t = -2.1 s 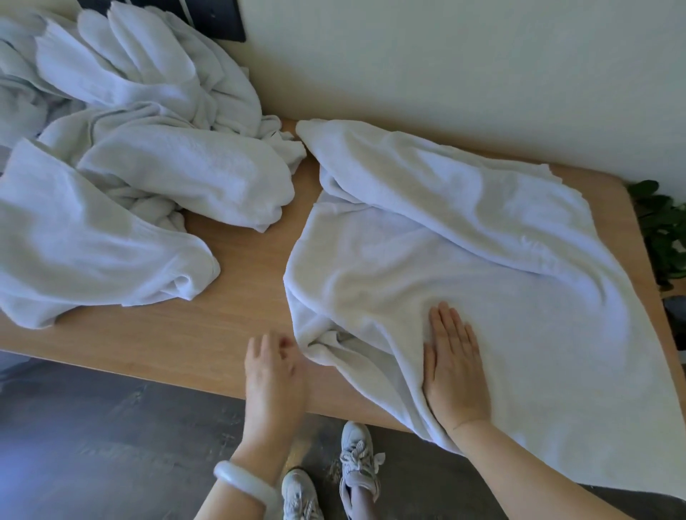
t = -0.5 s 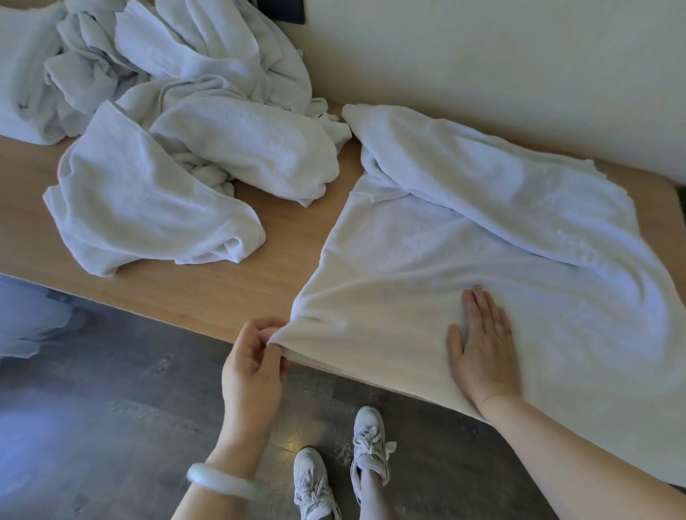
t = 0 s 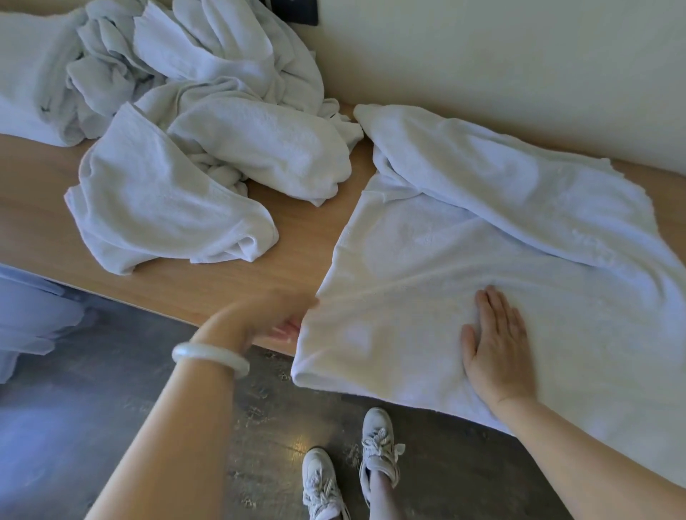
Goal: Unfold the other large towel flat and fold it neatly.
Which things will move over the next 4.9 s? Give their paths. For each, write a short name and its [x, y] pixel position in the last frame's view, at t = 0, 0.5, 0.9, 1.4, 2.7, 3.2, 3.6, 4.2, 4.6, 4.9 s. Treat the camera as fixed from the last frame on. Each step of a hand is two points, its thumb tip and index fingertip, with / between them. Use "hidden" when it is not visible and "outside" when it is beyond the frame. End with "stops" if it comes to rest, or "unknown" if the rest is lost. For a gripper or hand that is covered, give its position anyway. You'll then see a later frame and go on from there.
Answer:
large white embossed towel: [504, 284] [511, 280] [510, 281] [489, 286] [493, 297] [506, 300] [499, 292] [498, 288] [493, 287] [491, 298]
left hand: [314, 305]/[313, 319] [327, 228]/[319, 229] [412, 325]/[413, 293] [395, 340]/[399, 300] [381, 385]/[384, 379] [354, 388]/[347, 390] [362, 386]/[363, 399] [407, 312]/[402, 275] [399, 296]/[396, 260] [389, 363]/[384, 329]
right hand: [470, 326]/[483, 295] [470, 324]/[478, 294] [468, 324]/[481, 291] [551, 352]/[569, 327] [522, 441]/[512, 437] [429, 434]/[423, 431] [437, 413]/[421, 433] [466, 341]/[478, 310] [486, 311]/[492, 283] [482, 382]/[483, 352]

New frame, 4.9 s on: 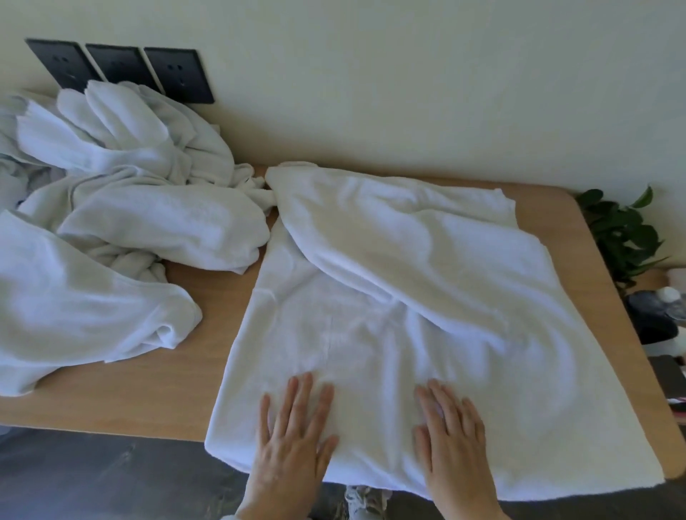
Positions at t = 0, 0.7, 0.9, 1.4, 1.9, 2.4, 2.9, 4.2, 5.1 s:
large white embossed towel: [418, 338] [414, 306] [409, 307] [410, 313] [403, 270] [393, 252] [395, 224] [386, 238] [399, 251]
left hand: [330, 430]/[323, 391] [314, 308]/[312, 277] [316, 309]/[312, 277] [301, 326]/[306, 289] [292, 266]/[293, 227] [277, 196]/[278, 192] [298, 174]/[303, 160] [280, 158]/[278, 140] [317, 244]/[318, 219]
right hand: [425, 426]/[423, 392] [405, 322]/[405, 291] [404, 321]/[404, 295] [377, 292]/[363, 280] [358, 200]/[352, 188] [385, 178]/[377, 173] [400, 208]/[399, 195] [397, 186]/[399, 185] [340, 243]/[337, 221]

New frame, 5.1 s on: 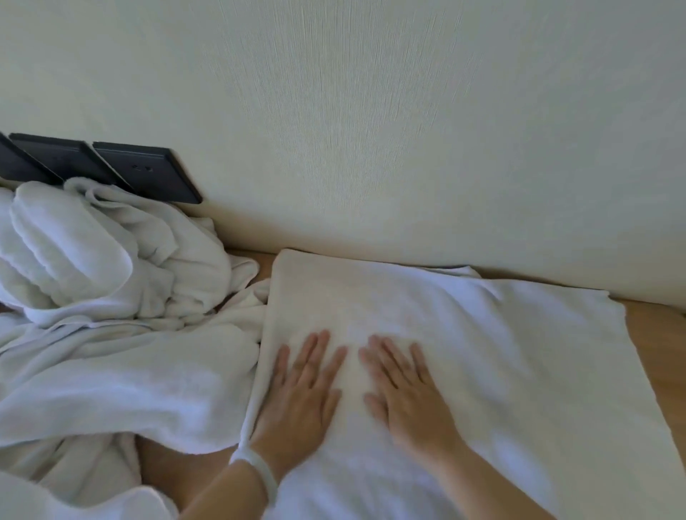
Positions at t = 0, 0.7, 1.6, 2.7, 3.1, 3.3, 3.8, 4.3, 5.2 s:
large white embossed towel: [450, 423] [445, 465] [424, 442] [458, 426] [458, 422] [442, 417] [458, 426] [466, 427] [451, 407]
left hand: [337, 392]/[339, 349] [357, 444]/[348, 392] [431, 433]/[444, 395] [431, 340]/[424, 321] [389, 292]/[380, 299] [340, 311]/[340, 301] [419, 318]/[422, 313] [446, 314]/[464, 323] [443, 329]/[434, 296]
right hand: [368, 390]/[364, 350] [502, 443]/[541, 406] [648, 414]/[657, 402] [652, 372]/[663, 373] [668, 347]/[666, 352] [655, 352]/[663, 355] [636, 347]/[647, 346] [653, 356]/[656, 347] [671, 373]/outside

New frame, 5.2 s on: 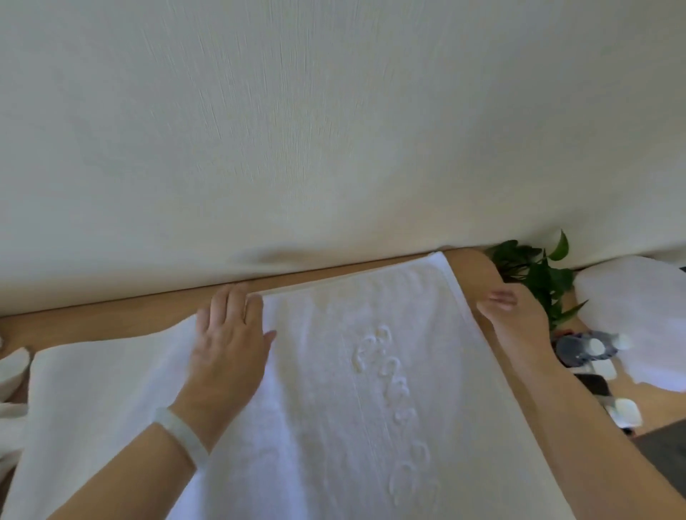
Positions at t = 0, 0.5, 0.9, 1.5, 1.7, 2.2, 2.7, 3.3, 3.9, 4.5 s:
large white embossed towel: [284, 423] [280, 438] [283, 446] [279, 451] [299, 454] [312, 458] [315, 450] [302, 440] [290, 439] [293, 439]
left hand: [264, 338]/[244, 306] [337, 421]/[311, 370] [338, 423]/[312, 368] [336, 443]/[294, 387] [352, 433]/[315, 377] [83, 422]/[68, 391] [64, 375]/[66, 396] [53, 357]/[50, 367] [15, 339]/[11, 350] [175, 397]/[157, 356]
right hand: [475, 308]/[487, 298] [497, 407]/[512, 402] [497, 407]/[514, 399] [508, 378]/[512, 370] [354, 387]/[359, 348] [314, 381]/[329, 344] [298, 386]/[312, 343] [300, 386]/[314, 341] [300, 387]/[312, 342] [323, 357]/[335, 322]

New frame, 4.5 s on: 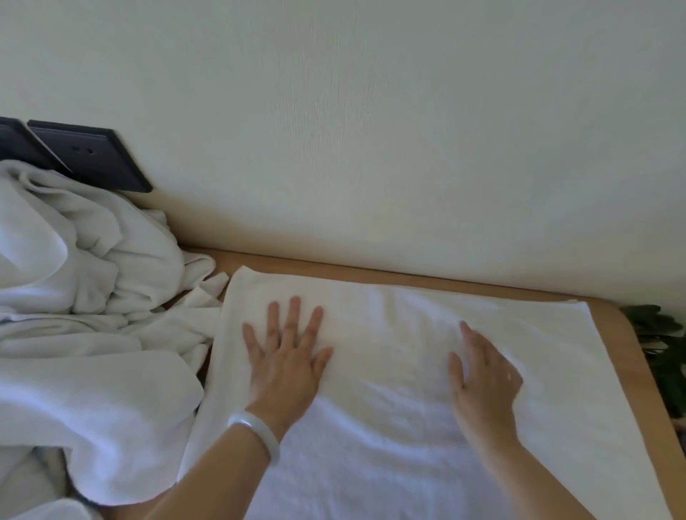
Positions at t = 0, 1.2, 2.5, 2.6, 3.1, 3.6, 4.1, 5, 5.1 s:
large white embossed towel: [413, 418] [426, 459] outside outside outside outside outside outside outside
left hand: [323, 348]/[311, 312] [310, 401]/[293, 359] outside outside outside outside [336, 509]/[313, 445] outside/[405, 510] outside
right hand: [453, 356]/[462, 330] [484, 398]/[506, 371] outside/[424, 517] outside outside outside [563, 507]/[589, 466] outside outside

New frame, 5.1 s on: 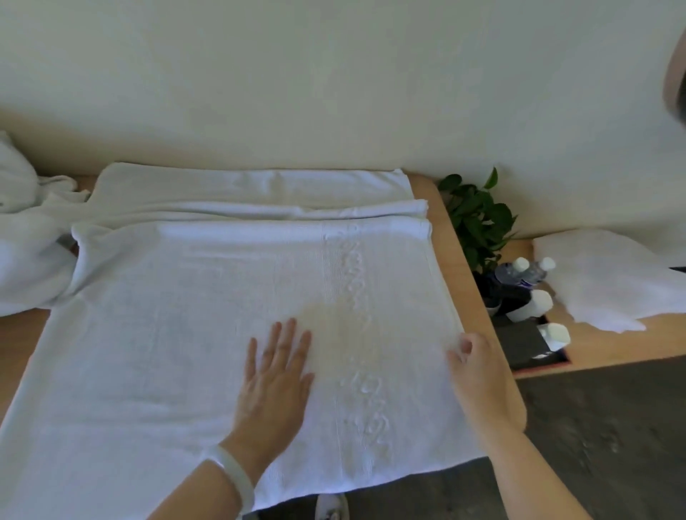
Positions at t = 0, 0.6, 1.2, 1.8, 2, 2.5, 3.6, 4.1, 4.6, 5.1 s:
large white embossed towel: [252, 327] [260, 335] [266, 330] [264, 334] [260, 336] [267, 331] [260, 341] [264, 340] [276, 333] [278, 331]
left hand: [304, 373]/[297, 337] [410, 381]/[409, 358] [297, 379]/[313, 373] [307, 357]/[313, 365] [310, 356]/[313, 365] [308, 367]/[319, 365] [319, 436]/[320, 406] [341, 401]/[334, 353] [256, 412]/[265, 388] [33, 439]/[10, 445]
right hand: [450, 350]/[461, 336] [444, 349]/[454, 351] [458, 340]/[457, 352] [460, 342]/[469, 352] [458, 346]/[466, 352] [471, 342]/[465, 348] [457, 358]/[458, 352] [467, 354]/[467, 356] [336, 379]/[343, 339] [322, 378]/[344, 334]

